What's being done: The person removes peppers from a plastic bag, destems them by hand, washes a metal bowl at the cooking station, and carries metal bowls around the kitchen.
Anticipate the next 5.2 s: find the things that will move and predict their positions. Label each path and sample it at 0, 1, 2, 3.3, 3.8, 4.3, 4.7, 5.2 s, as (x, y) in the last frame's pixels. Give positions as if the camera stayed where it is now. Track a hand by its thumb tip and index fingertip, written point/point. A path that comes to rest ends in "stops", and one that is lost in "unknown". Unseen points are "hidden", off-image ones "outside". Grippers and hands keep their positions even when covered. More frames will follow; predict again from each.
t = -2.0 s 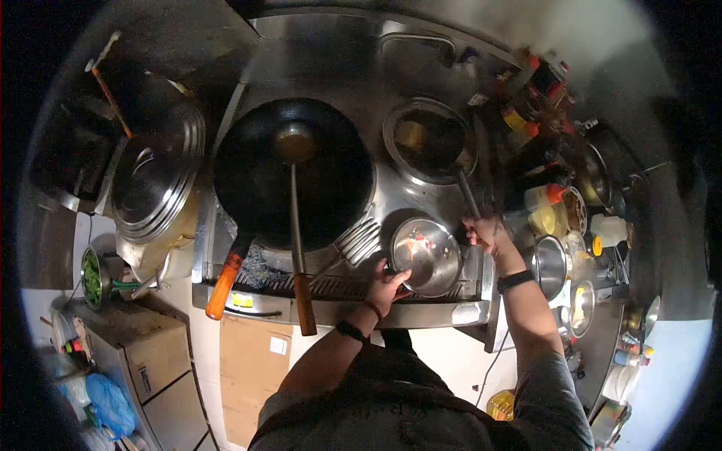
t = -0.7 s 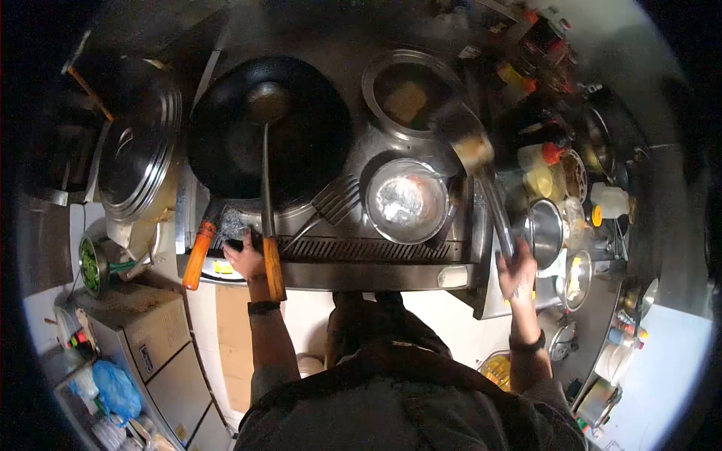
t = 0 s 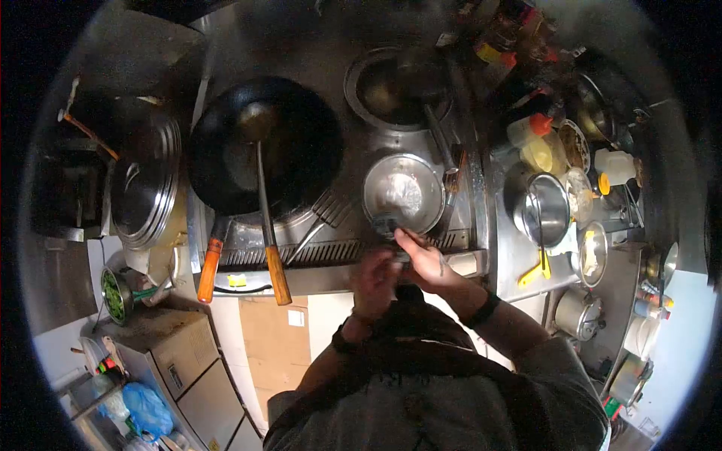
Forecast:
steel mixing bowl: (403, 194) (392, 191) (402, 183) (401, 189) (414, 179) (382, 175) (393, 161) (414, 170)
long-handled steel water scoop: (419, 79) (419, 79) (419, 79) (419, 79) (419, 79) (415, 79) (460, 82) (441, 120)
steel wool scrubber: (387, 227) (369, 195) (382, 203) hidden (424, 193) stops
left hand: (386, 264)/(381, 255) (366, 200)/(350, 188) (375, 179)/(359, 165) (373, 204)/(362, 189) (370, 200)/(389, 166) (372, 204)/(337, 183) (383, 185)/(356, 169) (396, 198)/(394, 188)
right hand: (400, 235)/(396, 227) (370, 237)/(369, 203) (379, 227)/(371, 206) (381, 234)/(374, 226) (455, 165)/(456, 158) (458, 151)/(466, 139) (500, 186)/(499, 177) (512, 231)/(518, 203)

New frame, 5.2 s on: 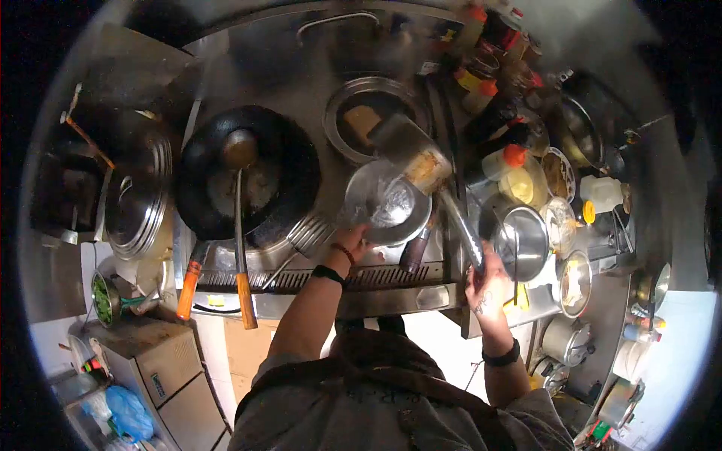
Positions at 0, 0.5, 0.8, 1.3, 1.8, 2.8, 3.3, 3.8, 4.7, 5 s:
steel mixing bowl: (387, 203) (353, 201) (343, 220) (330, 248) (326, 251) (312, 237) (317, 237) (317, 243) (304, 419) outside
long-handled steel water scoop: (412, 154) (394, 110) (378, 123) (378, 123) (378, 123) (378, 123) (378, 123) (378, 123) hidden hidden
pale yellow block: (362, 123) (362, 123) (362, 123) (362, 110) (353, 162) (331, 191) hidden hidden (356, 198) (387, 209)
left hand: (368, 231)/(368, 220) (332, 234)/(330, 195) (321, 258)/(318, 217) (313, 283)/(306, 250) (306, 283)/(300, 248) (301, 276)/(284, 240) (302, 271)/(289, 241) (310, 270)/(296, 249) (316, 433)/(287, 432) outside
right hand: (478, 268)/(484, 240) (435, 181)/(435, 156) (394, 144)/(395, 125) (377, 118)/(381, 104) (368, 158)/(362, 140) (359, 208)/(341, 195) (345, 198)/(334, 190) (344, 199)/(333, 194) (344, 174)/(338, 164) (363, 171)/(364, 150)

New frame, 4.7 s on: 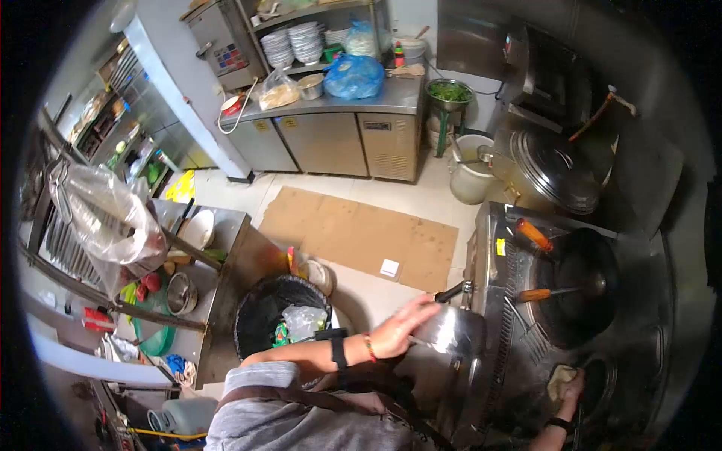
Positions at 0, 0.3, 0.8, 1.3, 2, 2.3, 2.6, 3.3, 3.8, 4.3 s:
steel mixing bowl: (448, 331) (368, 299) (309, 284) (287, 255) (247, 166) (229, 172) (220, 195) (230, 180) (307, 207) (268, 270)
pale yellow block: (561, 382) (576, 406) (564, 213) (389, 144) (291, 94) (252, 84) (227, 92) (218, 98) (221, 92) hidden
left hand: (407, 330)/(438, 308) (318, 318)/(319, 283) (278, 300)/(264, 276) (271, 262)/(256, 251) (236, 163)/(229, 165) (220, 169)/(210, 170) (218, 179)/(218, 182) (229, 153)/(226, 165) (305, 165)/(305, 179) (281, 222)/(261, 224)
right hand: (572, 372)/(575, 366) (599, 390)/(601, 388) (578, 230)/(572, 227) (404, 142)/(403, 148) (305, 96)/(309, 100) (263, 85)/(265, 88) (235, 94)/(238, 98) (223, 98)/(223, 98) (236, 148)/(235, 151) (260, 233)/(242, 249)

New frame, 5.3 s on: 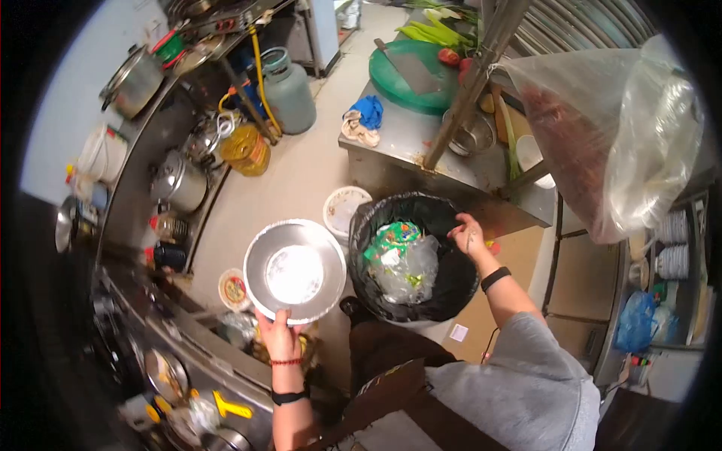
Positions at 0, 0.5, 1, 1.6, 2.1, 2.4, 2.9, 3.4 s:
steel mixing bowl: (294, 271) (230, 214) (245, 100) (360, 42) (453, 85) (454, 105) (455, 135) (455, 135)
shallow steel bowl with food residue: (470, 132) (470, 132) (470, 132) (490, 122) (489, 84) (462, 75) (393, 97) (388, 110)
left hand: (286, 313)/(265, 293) (213, 234)/(206, 224) (222, 115)/(224, 107) (338, 37)/(347, 36) (445, 80)/(454, 80) (450, 127)/(463, 134) (512, 144)/(519, 146) (514, 128)/(522, 132)
right hand: (454, 232)/(456, 218) (373, 183)/(380, 172) (401, 107)/(419, 121) (474, 126)/(473, 128) (482, 88)/(479, 87) (440, 75)/(435, 72) (364, 93)/(367, 95) (361, 106)/(364, 107)

